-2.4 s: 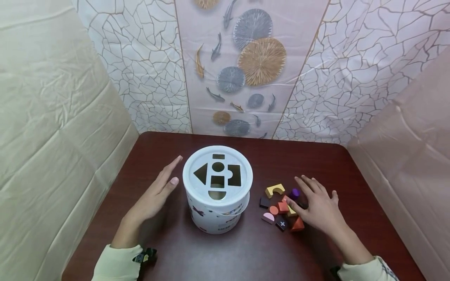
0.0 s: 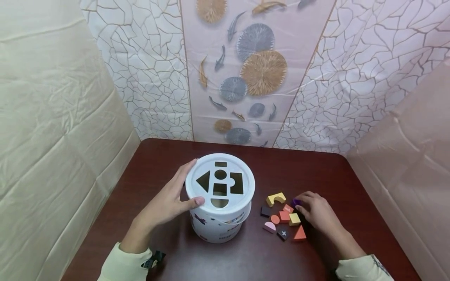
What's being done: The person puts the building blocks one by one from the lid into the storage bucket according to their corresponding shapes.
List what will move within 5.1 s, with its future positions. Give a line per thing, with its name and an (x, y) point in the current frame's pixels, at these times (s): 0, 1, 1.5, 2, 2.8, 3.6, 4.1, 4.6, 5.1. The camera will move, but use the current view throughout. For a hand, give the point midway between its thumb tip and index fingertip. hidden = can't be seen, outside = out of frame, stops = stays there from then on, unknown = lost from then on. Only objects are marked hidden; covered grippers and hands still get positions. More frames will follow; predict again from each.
purple cylinder block: (296, 203) (296, 201) (300, 200) (297, 188) (256, 170) (229, 167) (225, 169) (223, 172) hidden
right hand: (299, 203) (298, 202) (301, 200) (298, 189) (259, 170) (233, 164) (228, 166) (226, 168) (235, 168)

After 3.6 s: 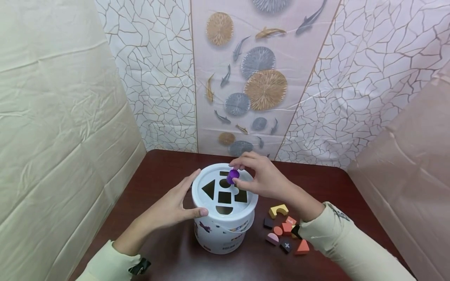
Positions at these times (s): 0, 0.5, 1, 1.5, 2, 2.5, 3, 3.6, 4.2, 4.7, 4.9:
purple cylinder block: (233, 177) (229, 179) (227, 182) hidden hidden hidden (225, 210) stops
right hand: (237, 173) (233, 175) (231, 177) (239, 177) (255, 180) (273, 183) (284, 190) (292, 199) (291, 205) (289, 207) (290, 209)

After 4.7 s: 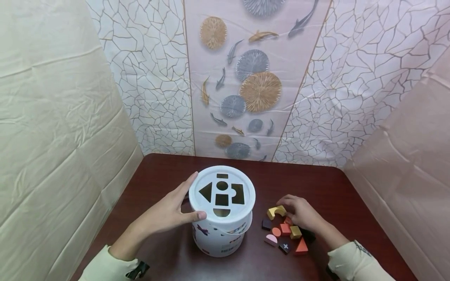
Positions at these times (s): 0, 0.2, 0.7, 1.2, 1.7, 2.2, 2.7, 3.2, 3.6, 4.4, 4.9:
yellow arch block: (276, 211) (277, 211) (277, 207) (278, 208) (278, 209) (282, 207) (284, 203) (280, 196) (278, 192) (267, 187) (257, 185)
right hand: (287, 208) (288, 209) (283, 208) (279, 205) (278, 210) (283, 208) (283, 204) (280, 198) (277, 195) (267, 191) (259, 189)

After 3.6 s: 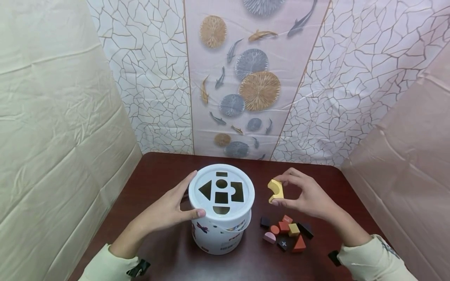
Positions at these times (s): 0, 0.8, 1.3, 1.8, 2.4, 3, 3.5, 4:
yellow arch block: (277, 190) (267, 185) (258, 183) (251, 183) (246, 183) (239, 186) stops
right hand: (276, 193) (266, 189) (258, 187) (251, 185) (245, 185) (239, 189) stops

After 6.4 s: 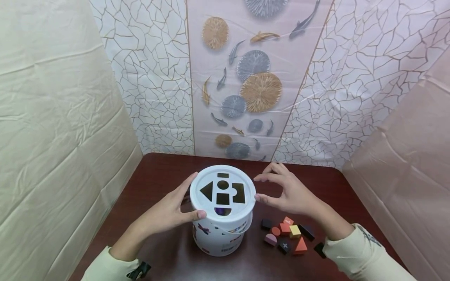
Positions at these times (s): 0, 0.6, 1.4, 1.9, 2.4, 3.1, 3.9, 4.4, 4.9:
dark triangular block: (307, 233) (307, 233) (307, 233) (307, 233) (307, 233) (307, 233) (307, 233) (308, 222) (303, 211)
right hand: (259, 189) (270, 191) (284, 200) (292, 212) (302, 222) (307, 231) (306, 232) (306, 222) (300, 212)

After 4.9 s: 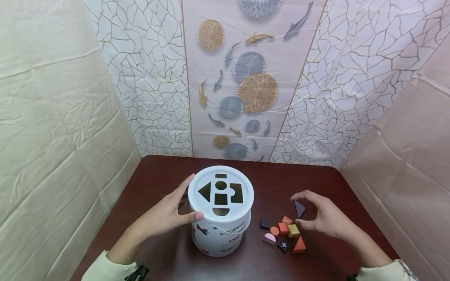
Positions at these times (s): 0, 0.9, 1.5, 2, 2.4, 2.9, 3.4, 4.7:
dark triangular block: (300, 209) (291, 202) (286, 195) (280, 190) (273, 188) (266, 185) (256, 185) (231, 185)
right hand: (298, 211) (292, 203) (289, 193) (284, 189) (278, 186) (271, 183) (261, 183) (234, 184)

